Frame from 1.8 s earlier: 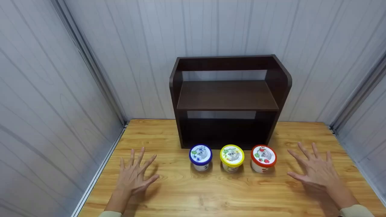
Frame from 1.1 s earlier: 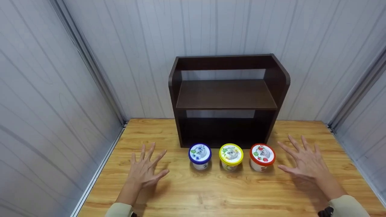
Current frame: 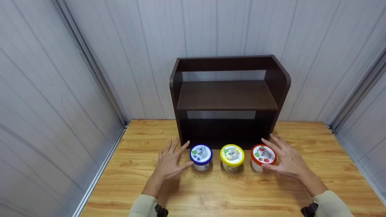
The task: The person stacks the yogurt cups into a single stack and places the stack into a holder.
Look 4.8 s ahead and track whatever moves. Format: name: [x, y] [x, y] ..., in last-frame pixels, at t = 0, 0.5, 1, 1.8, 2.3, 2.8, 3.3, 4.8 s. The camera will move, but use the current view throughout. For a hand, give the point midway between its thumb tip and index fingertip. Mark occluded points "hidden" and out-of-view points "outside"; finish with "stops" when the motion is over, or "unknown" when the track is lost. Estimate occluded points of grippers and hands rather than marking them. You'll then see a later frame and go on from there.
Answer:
red-lidded yogurt cup: [263, 158] [263, 158] [263, 158] [263, 158] [263, 158] [263, 158] [263, 157] [257, 141]
left hand: [189, 151] [193, 150] [195, 151] [197, 152] stops
right hand: [260, 152] [260, 152] [261, 153] [262, 153] [262, 155] [261, 154] [262, 153] [256, 138]

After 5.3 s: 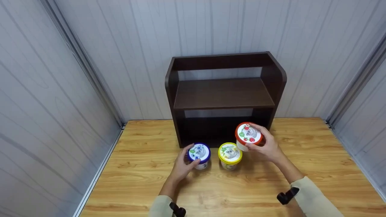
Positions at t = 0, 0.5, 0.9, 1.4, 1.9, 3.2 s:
red-lidded yogurt cup: [248, 136] [239, 138] [231, 139] [222, 139] [214, 139] [203, 143]
right hand: [246, 133] [237, 134] [229, 135] [219, 136] [211, 136] [200, 139]

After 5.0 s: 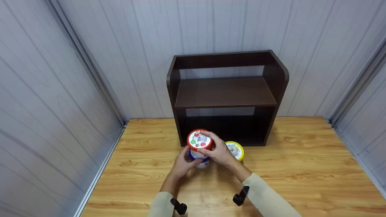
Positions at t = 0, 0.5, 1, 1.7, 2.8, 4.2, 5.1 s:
right hand: [197, 140] [197, 140] [200, 139] [211, 136] [227, 135] [231, 145] [230, 150]

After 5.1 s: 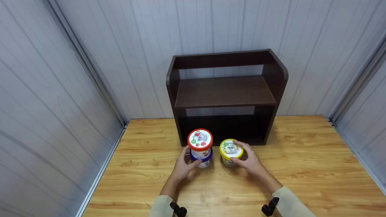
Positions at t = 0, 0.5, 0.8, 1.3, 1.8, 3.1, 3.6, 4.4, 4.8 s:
yellow-lidded yogurt cup: [231, 153] [231, 152] [231, 152] [231, 152] [231, 149] [230, 137] [229, 131] [228, 126] [225, 123]
right hand: [230, 149] [230, 150] [230, 150] [230, 150] [230, 147] [229, 135] [228, 129] [228, 122] [225, 120]

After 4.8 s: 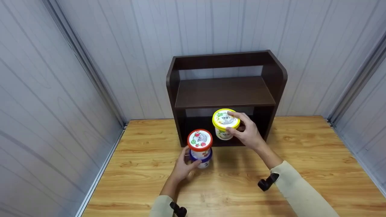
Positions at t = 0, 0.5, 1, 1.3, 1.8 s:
yellow-lidded yogurt cup: [226, 124] [220, 122] [214, 122] [210, 122] [205, 123]
right hand: [225, 120] [219, 119] [213, 119] [209, 119] [204, 120]

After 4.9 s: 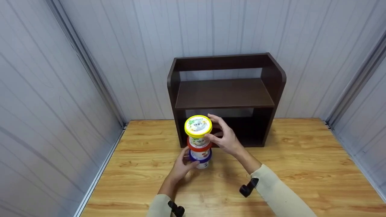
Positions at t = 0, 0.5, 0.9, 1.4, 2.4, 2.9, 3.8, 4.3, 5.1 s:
right hand: [204, 124] [211, 126] [213, 131] [213, 138] [209, 149] [207, 152] stops

